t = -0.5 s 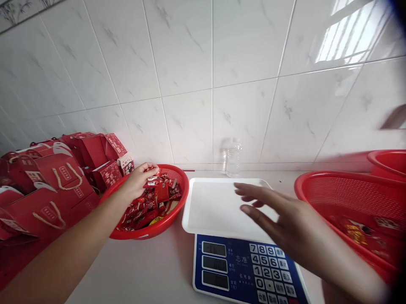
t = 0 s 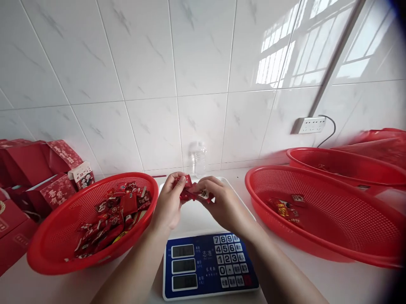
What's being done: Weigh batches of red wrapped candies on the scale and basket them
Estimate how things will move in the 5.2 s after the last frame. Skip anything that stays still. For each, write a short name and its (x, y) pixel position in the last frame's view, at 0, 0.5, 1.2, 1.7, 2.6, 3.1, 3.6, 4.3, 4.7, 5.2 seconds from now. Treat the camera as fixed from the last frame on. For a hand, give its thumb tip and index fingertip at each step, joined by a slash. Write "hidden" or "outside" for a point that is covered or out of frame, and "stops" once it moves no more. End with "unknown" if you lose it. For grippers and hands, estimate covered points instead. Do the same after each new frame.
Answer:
square red candy with gold label: hidden (180, 195) (184, 217) (184, 214) (184, 210) stops
red and white calligraphy candy: hidden hidden (205, 211) (207, 210) (216, 211) stops
red candy with round emblem: hidden hidden hidden hidden hidden hidden hidden (107, 214) (159, 186) (218, 170)
left hand: (188, 176)/(186, 177) (189, 197)/(186, 180) (192, 225)/(195, 217) (190, 215)/(197, 209) (108, 226)/(105, 218) (112, 217)/(107, 221) (109, 230)/(111, 222) (105, 219)/(103, 214) (151, 190)/(151, 184) (190, 190)/(189, 186)
right hand: (197, 195)/(191, 195) (209, 188)/(210, 190) (203, 206)/(198, 199) (211, 207)/(201, 213) (223, 182)/(218, 175) (217, 189)/(211, 181) (215, 192)/(208, 184) (213, 195)/(206, 185) (197, 198)/(191, 183) (224, 175)/(220, 165)

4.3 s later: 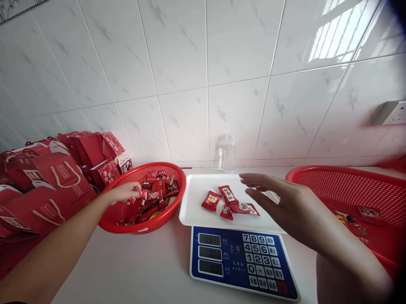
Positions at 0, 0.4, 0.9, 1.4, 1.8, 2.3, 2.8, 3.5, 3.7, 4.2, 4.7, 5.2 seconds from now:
red candy with round emblem: (143, 194) (188, 175) (252, 164) (246, 185) (239, 188) stops
left hand: (143, 198)/(141, 193) (182, 178)/(181, 172) (219, 183)/(217, 178) (220, 193)/(222, 186) (229, 202)/(228, 187) unknown
right hand: (249, 189)/(239, 178) (229, 190)/(222, 175) (262, 170)/(256, 159) (254, 188)/(241, 184) (246, 206)/(236, 196) (249, 192)/(242, 182) (246, 195)/(239, 185) (246, 195)/(238, 185) (245, 196)/(237, 185) (244, 196)/(237, 185) (243, 197)/(236, 186) (241, 197)/(235, 186)

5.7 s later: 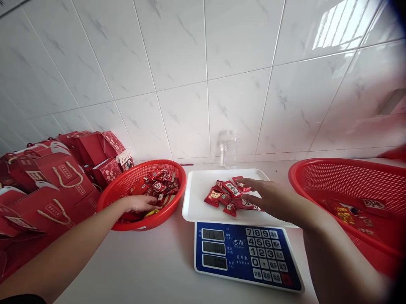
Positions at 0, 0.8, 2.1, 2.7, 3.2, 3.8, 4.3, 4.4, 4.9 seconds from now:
large red packet with yellow window: hidden (151, 197) (153, 205) stops
long dark red candy with checkered ends: hidden hidden hidden hidden (211, 178) (201, 167) (210, 178) (207, 175) (193, 164)
small orange-red candy: hidden hidden hidden hidden hidden hidden (228, 177) (220, 174) (185, 165)
left hand: (159, 213)/(156, 212) (148, 186)/(140, 186) (146, 210)/(145, 207) (144, 182)/(140, 183) (225, 176)/(218, 172) (208, 170)/(201, 162) (222, 176)/(222, 174) (229, 180)/(230, 182) (183, 162)/(187, 160)
right hand: (243, 193)/(236, 181) (246, 191)/(237, 181) (245, 193)/(235, 182) (245, 191)/(236, 180) (233, 180)/(227, 177) (262, 183)/(250, 179) (233, 180)/(231, 175) (227, 185)/(221, 181) (223, 214)/(219, 188)

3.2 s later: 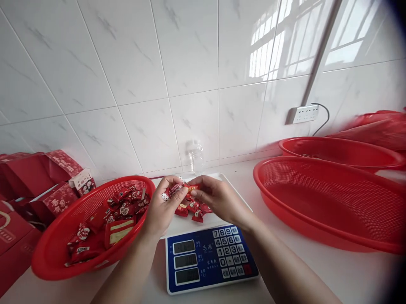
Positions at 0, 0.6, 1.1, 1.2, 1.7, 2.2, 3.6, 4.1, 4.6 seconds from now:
square red candy with gold label: (182, 209) (182, 209) (182, 209) (182, 209) (182, 209) (182, 209) (180, 204) (189, 191) hidden
long dark red candy with checkered ends: (173, 191) (165, 181) (173, 191) (170, 189) (157, 179) (155, 181) (154, 182) (154, 185) (168, 186)
small orange-red candy: hidden hidden (190, 187) (182, 186) (149, 182) (147, 184) (145, 184) (146, 187) (162, 188)
left hand: (184, 187)/(179, 184) (171, 183)/(165, 176) (183, 187)/(185, 185) (189, 190)/(192, 191) (147, 178)/(150, 176) (144, 177)/(148, 176) (142, 175)/(146, 177) (143, 177)/(149, 178) (171, 186)/(168, 179)
right hand: (191, 190)/(188, 187) (221, 187)/(212, 185) (194, 189)/(192, 185) (189, 195)/(183, 193) (191, 224)/(187, 199) (195, 199)/(193, 198) (171, 214)/(173, 197) (190, 192)/(184, 188) (272, 175)/(274, 170)

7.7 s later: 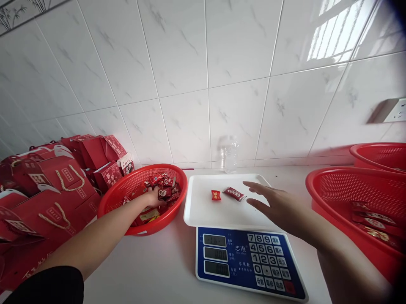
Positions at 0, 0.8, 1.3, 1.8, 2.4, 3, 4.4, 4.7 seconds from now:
handful of red wrapped candies: hidden hidden hidden hidden (156, 197) (175, 177) (233, 206) (233, 206)
right hand: (248, 198)/(242, 184) (248, 199)/(243, 185) (249, 199)/(242, 184) (249, 200)/(242, 185) (249, 202)/(241, 186) (240, 196)/(232, 184) (244, 198)/(237, 185) (244, 197)/(238, 185)

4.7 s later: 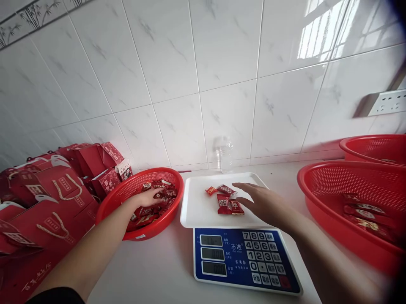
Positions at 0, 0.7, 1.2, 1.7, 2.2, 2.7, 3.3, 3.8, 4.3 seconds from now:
small orange-red candy: hidden hidden hidden hidden (210, 188) (211, 209) stops
dark candy with red ends: hidden hidden hidden (173, 175) (247, 171) (249, 168) (213, 192) (166, 200) hidden
right hand: (238, 196)/(232, 185) (237, 198)/(230, 187) (238, 198)/(230, 187) (228, 194)/(221, 187) (252, 171)/(248, 168) (258, 168)/(253, 165) (223, 193)/(219, 190) (226, 194)/(220, 191) (229, 194)/(220, 192)

